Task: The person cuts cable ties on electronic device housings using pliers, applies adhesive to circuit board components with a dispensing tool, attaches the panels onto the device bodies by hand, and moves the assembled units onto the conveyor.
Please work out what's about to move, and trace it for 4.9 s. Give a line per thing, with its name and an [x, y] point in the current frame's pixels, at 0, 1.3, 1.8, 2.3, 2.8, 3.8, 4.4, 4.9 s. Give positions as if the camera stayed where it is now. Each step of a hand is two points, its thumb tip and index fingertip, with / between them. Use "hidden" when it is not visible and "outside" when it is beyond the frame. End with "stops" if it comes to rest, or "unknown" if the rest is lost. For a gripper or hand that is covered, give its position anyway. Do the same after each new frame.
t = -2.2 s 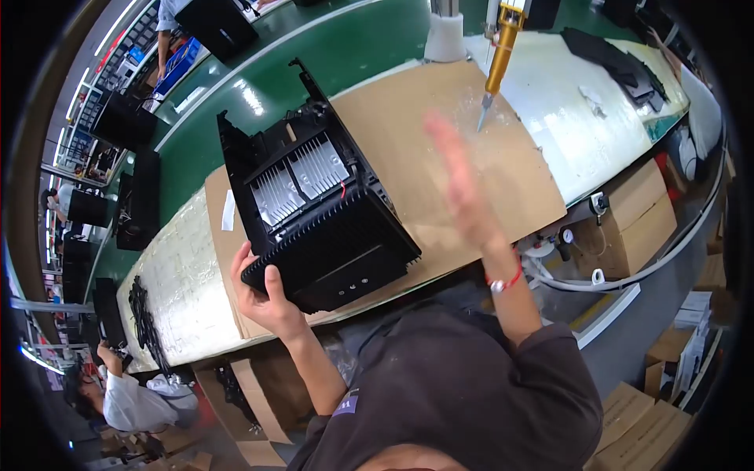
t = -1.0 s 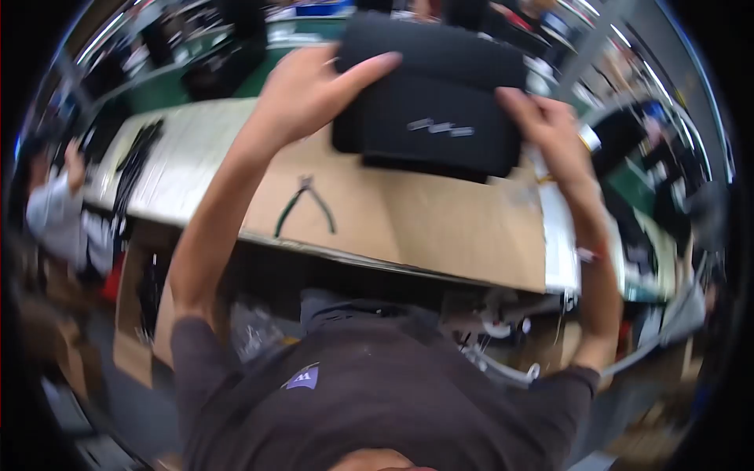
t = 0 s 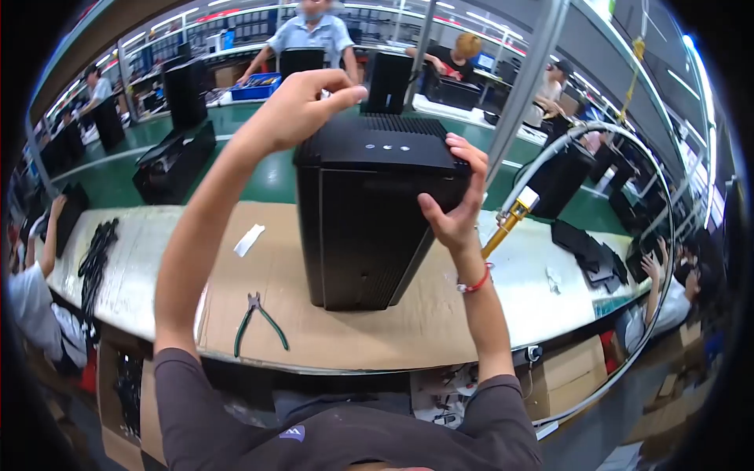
black device housing with ribbed top: [375, 206] [381, 193] [380, 161] [352, 194] [375, 206] [394, 144] [385, 165] [379, 178]
left hand: [359, 98]/[346, 107] [397, 126]/[375, 115] [345, 214]/[340, 153] [283, 120]/[321, 125] [286, 129]/[314, 118] [350, 139]/[337, 107] unknown
right hand: [424, 194]/[452, 149] [423, 199]/[455, 165] [419, 207]/[447, 166] [487, 171]/[439, 154] [480, 165]/[445, 139] [437, 158]/[447, 135] unknown

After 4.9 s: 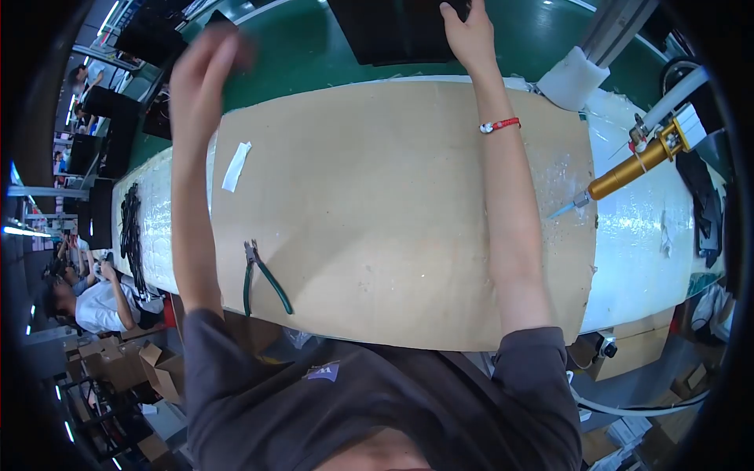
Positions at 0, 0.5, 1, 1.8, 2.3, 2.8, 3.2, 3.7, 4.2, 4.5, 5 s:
black device housing with ribbed top: [401, 29] outside stops
black device housing with ribbed top: [159, 112] [159, 112] [159, 112] [186, 97] [173, 100] [249, 231] [295, 242] stops
green-handled cutting pliers: [259, 274] [259, 274] [259, 274] [259, 274] [259, 274] [259, 274] [255, 277] [296, 356] [381, 312] [381, 307] [376, 304]
thin white cable tie tail: hidden hidden hidden [202, 76] [201, 70] [342, 227] [392, 270] [372, 300] [377, 301] [381, 303] hidden
left hand: [231, 43]/[242, 50] [184, 291]/[196, 301] [201, 267]/[208, 275] [199, 263]/[204, 278] [197, 270]/[200, 277] [257, 302]/[221, 289] [257, 313]/[235, 282] [298, 377]/[290, 356] [357, 335]/[387, 319] [361, 331]/[388, 318] [348, 344]/[357, 344]
right hand: [448, 4]/outside outside [211, 72]/[227, 74] [195, 73]/[202, 78] [192, 62]/[197, 74] [320, 197]/[309, 202] [367, 228]/[353, 229] [398, 325]/[399, 320] [404, 319]/[404, 321] [405, 320]/[406, 322] [303, 408]/[295, 414]

